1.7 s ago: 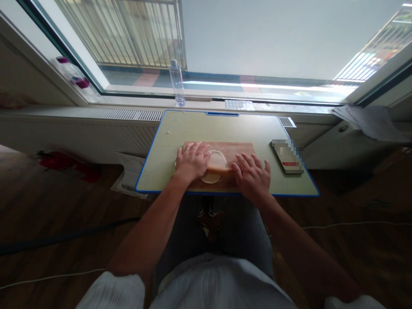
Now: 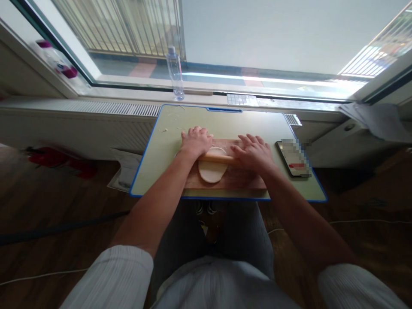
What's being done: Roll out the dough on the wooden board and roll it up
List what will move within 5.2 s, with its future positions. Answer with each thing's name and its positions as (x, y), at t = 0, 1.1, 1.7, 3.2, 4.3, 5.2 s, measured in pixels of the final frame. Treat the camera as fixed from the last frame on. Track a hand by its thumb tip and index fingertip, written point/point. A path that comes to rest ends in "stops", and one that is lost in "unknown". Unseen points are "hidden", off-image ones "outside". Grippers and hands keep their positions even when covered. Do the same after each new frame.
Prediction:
wooden rolling pin: (221, 160) (221, 153) (222, 154) (217, 157) (215, 144) (218, 157)
left hand: (211, 135)/(208, 135) (206, 122)/(204, 125) (211, 122)/(208, 124) (205, 142)/(203, 136) (206, 122)/(202, 124) (208, 143)/(204, 138)
right hand: (233, 146)/(240, 136) (234, 133)/(240, 128) (238, 132)/(242, 128) (228, 148)/(233, 139) (222, 125)/(230, 121) (227, 146)/(235, 138)

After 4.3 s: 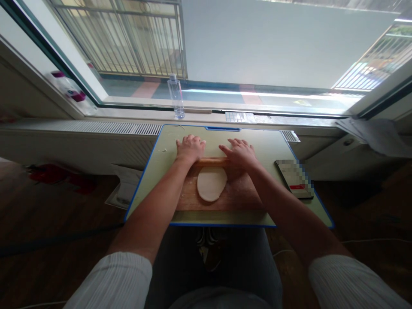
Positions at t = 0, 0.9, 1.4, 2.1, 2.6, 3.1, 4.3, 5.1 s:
wooden rolling pin: (214, 163) (217, 178) (219, 185) (216, 176) (216, 170) (214, 164) (215, 169) (216, 180)
left hand: (205, 142)/(201, 143) (206, 164)/(203, 158) (207, 181)/(203, 168) (208, 164)/(203, 157) (209, 154)/(204, 151) (206, 143)/(201, 144) (206, 152)/(203, 149) (205, 169)/(203, 160)
right hand: (221, 145)/(228, 140) (225, 167)/(234, 158) (228, 184)/(239, 169) (225, 167)/(233, 160) (222, 157)/(230, 151) (220, 147)/(227, 143) (221, 157)/(229, 149) (224, 175)/(233, 164)

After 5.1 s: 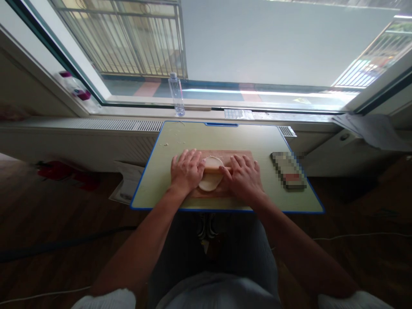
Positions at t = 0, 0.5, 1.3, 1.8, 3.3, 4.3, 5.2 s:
wooden rolling pin: (214, 172) (216, 178) (216, 188) (217, 187) (216, 162) (217, 156) (217, 164)
left hand: (203, 160)/(202, 153) (199, 176)/(200, 164) (198, 199)/(198, 180) (198, 194)/(199, 177) (210, 145)/(208, 143) (208, 135)/(205, 138) (209, 151)/(205, 146)
right hand: (222, 166)/(230, 157) (224, 184)/(232, 167) (224, 209)/(237, 184) (223, 208)/(236, 182) (223, 151)/(232, 144) (222, 142)/(231, 139) (224, 156)/(234, 149)

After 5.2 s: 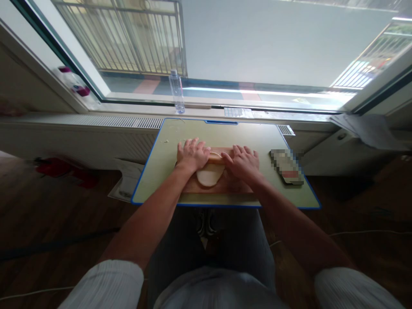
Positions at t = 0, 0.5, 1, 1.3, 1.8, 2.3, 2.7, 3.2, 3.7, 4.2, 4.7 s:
wooden rolling pin: (216, 161) (217, 173) (217, 170) (215, 164) (216, 157) (216, 156) (216, 158) (216, 161) (216, 167) (216, 164) (216, 164)
left hand: (209, 148)/(205, 143) (206, 175)/(200, 159) (206, 165)/(200, 153) (206, 151)/(202, 146) (209, 140)/(205, 139) (209, 140)/(205, 137) (209, 144)/(205, 140) (208, 149)/(205, 146) (208, 161)/(202, 152) (205, 148)/(201, 141) (206, 147)/(204, 145)
right hand: (223, 153)/(234, 146) (227, 177)/(235, 162) (225, 170)/(235, 156) (222, 156)/(233, 147) (220, 143)/(231, 138) (220, 143)/(229, 139) (221, 146)/(230, 142) (221, 153)/(231, 147) (223, 165)/(233, 153) (224, 150)/(230, 144) (224, 145)/(228, 143)

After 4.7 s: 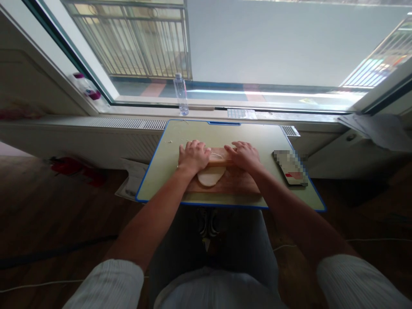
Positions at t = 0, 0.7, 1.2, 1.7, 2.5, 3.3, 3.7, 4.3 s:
left hand: (208, 147)/(206, 145) (209, 141)/(204, 140) (209, 142)/(205, 141) (209, 144)/(205, 143) (207, 148)/(206, 147) (206, 155)/(204, 148) (207, 159)/(204, 150) (206, 161)/(202, 151)
right hand: (225, 146)/(230, 144) (223, 141)/(230, 141) (223, 142)/(232, 141) (223, 145)/(231, 141) (223, 149)/(231, 142) (225, 155)/(234, 149) (226, 159)/(236, 152) (225, 163)/(234, 154)

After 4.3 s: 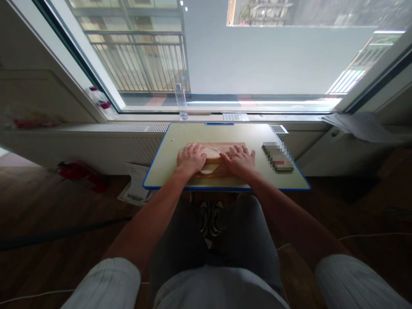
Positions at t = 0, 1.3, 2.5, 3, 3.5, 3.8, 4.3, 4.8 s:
left hand: (204, 153)/(200, 146) (206, 139)/(200, 140) (207, 147)/(201, 144) (205, 154)/(201, 150) (207, 173)/(203, 158) (210, 167)/(206, 155) (201, 149)/(200, 148) (200, 149)/(199, 144)
right hand: (221, 153)/(229, 148) (221, 141)/(229, 139) (225, 149)/(231, 144) (226, 157)/(232, 153) (227, 169)/(227, 163) (232, 165)/(230, 158) (229, 166)/(227, 160) (226, 152)/(225, 149)

